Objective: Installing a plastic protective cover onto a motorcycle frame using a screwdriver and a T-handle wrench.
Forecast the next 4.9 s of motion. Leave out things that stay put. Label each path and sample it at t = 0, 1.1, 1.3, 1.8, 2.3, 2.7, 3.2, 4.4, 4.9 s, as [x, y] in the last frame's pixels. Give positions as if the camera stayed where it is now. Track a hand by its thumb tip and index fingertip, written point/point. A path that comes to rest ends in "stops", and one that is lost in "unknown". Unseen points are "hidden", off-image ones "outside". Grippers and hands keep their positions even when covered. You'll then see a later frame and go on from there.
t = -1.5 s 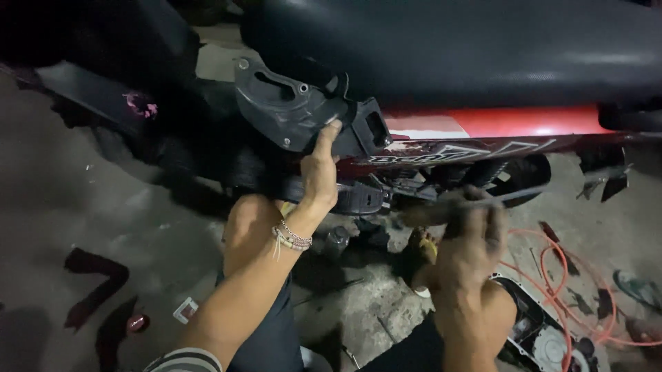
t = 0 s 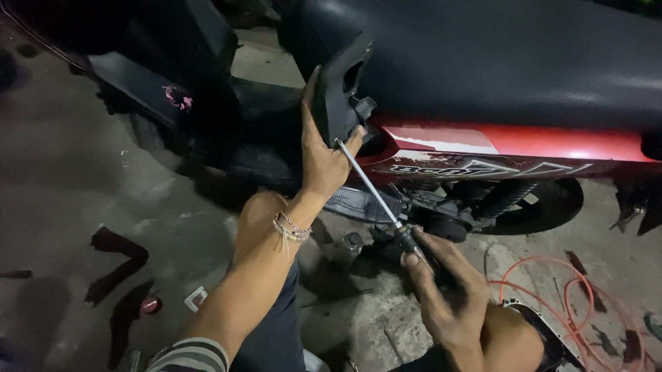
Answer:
black plastic cover: [341, 95] [348, 100] [352, 101] [350, 103] [359, 102] [351, 101] [329, 99] [327, 97] [334, 101]
long screwdriver with dark handle: [398, 224] [404, 230] [405, 231] [404, 234] [396, 236] [389, 235] [404, 212] [407, 207] [414, 208]
left hand: [362, 130]/[323, 78] [367, 138]/[331, 82] [369, 139]/[332, 84] [370, 141]/[334, 86] [366, 139]/[337, 100] [358, 138]/[330, 104] [344, 128]/[305, 100] [344, 129]/[309, 102] [350, 132]/[317, 104]
right hand: [410, 263]/[417, 234] [419, 269]/[425, 243] [421, 271]/[426, 240] [427, 280]/[436, 255] [421, 273]/[414, 231] [396, 267]/[397, 234] [474, 244]/[443, 234] [448, 245]/[455, 232] [444, 250]/[476, 224]

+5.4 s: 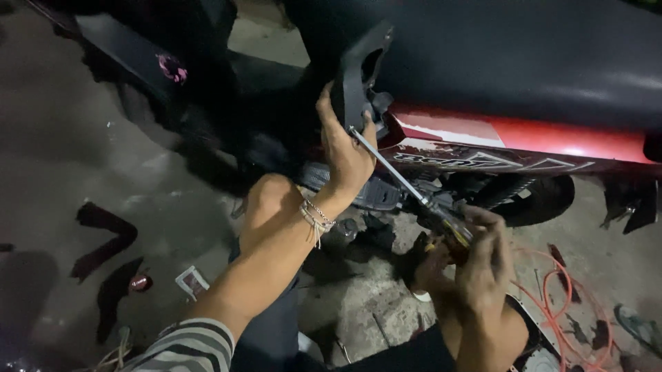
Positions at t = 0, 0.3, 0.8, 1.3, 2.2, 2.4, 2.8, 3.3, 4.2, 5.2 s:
black plastic cover: [359, 81] [358, 84] [358, 79] [362, 81] [400, 104] [416, 134] [455, 172] [450, 174] [438, 178] [444, 178]
long screwdriver with dark handle: [421, 198] [422, 199] [421, 198] [419, 198] [390, 194] [483, 217] [462, 222] [465, 210] [483, 200] [501, 201]
left hand: [369, 117]/[338, 85] [367, 118]/[335, 87] [368, 116]/[333, 85] [371, 118]/[338, 87] [400, 141]/[382, 103] [416, 160]/[403, 120] [436, 190]/[446, 148] [434, 202]/[447, 137] [423, 194]/[425, 149] [440, 184]/[426, 153]
right hand: [469, 236]/[470, 214] [445, 244]/[481, 211] [468, 234]/[457, 224] [437, 244]/[462, 228] [433, 239]/[447, 215] [421, 223]/[444, 206] [424, 204]/[432, 205] [434, 205]/[443, 203] [452, 199]/[453, 195] [459, 202]/[465, 194]

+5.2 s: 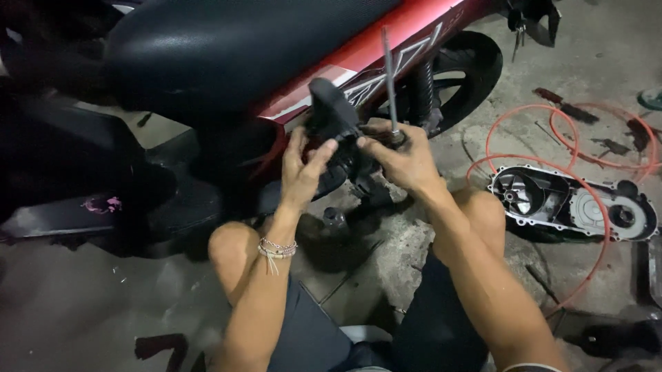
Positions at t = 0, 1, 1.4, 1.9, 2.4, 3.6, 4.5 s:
black plastic cover: [339, 134] [288, 149] [233, 131] [257, 137] [266, 136] [241, 132] [252, 140]
long screwdriver with dark handle: [394, 116] [395, 126] [347, 175] [325, 169] [337, 167] [365, 171] [367, 186]
left hand: [338, 142]/[317, 124] [276, 134]/[225, 119] [200, 123]/[163, 149] [262, 130]/[199, 121] [270, 132]/[202, 113] [215, 136]/[185, 127] [224, 132]/[198, 122]
right hand: [362, 144]/[366, 132] [385, 141]/[381, 121] [357, 181]/[343, 170] [334, 185]/[319, 162] [353, 180]/[337, 170] [383, 190]/[360, 167] [380, 190]/[355, 169]

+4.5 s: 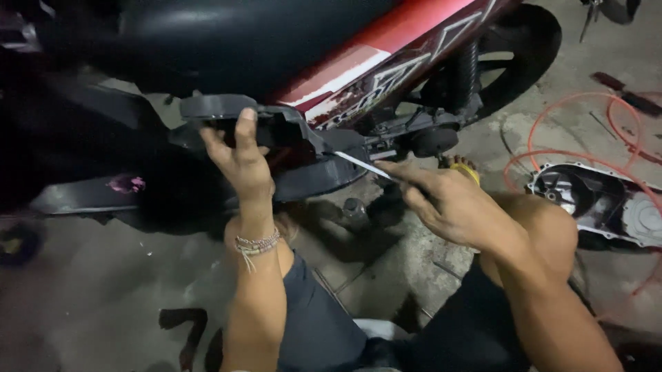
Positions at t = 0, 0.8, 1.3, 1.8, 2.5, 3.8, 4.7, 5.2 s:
black plastic cover: [274, 124] [303, 118] [332, 117] [337, 102] [320, 130] [271, 135] [267, 133] [264, 131]
long screwdriver with dark handle: [398, 183] [429, 142] [445, 130] [452, 111] [421, 140] [346, 201] [344, 214] [349, 213]
left hand: [245, 114]/[218, 101] [279, 118]/[241, 102] [294, 116]/[257, 85] [291, 115]/[269, 79] [279, 122]/[284, 96] [245, 111]/[266, 89] [251, 114]/[260, 83] [250, 125]/[260, 82]
right hand: [413, 189]/[386, 163] [386, 169]/[395, 125] [399, 138]/[406, 116] [416, 123]/[422, 114] [379, 153]/[390, 148] [352, 205]/[337, 180] [350, 215]/[343, 211] [363, 229]/[350, 211]

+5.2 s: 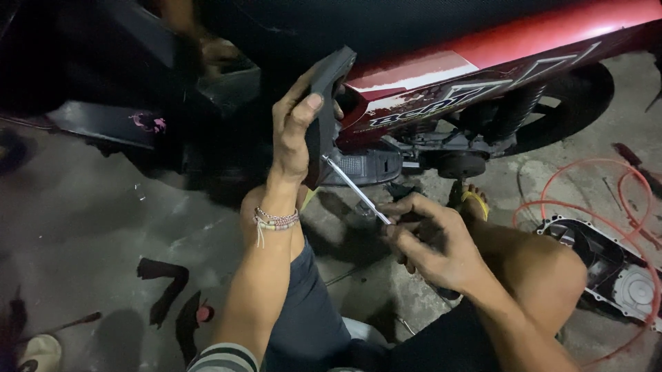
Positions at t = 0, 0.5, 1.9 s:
black plastic cover: [326, 116] [324, 114] [360, 108]
long screwdriver with dark handle: [385, 219] [384, 220] [402, 202]
left hand: [318, 106]/[332, 64] [312, 104]/[329, 63] [377, 129]/[358, 73]
right hand: [396, 238]/[386, 218] [387, 238]/[377, 212] [391, 205]/[400, 199]

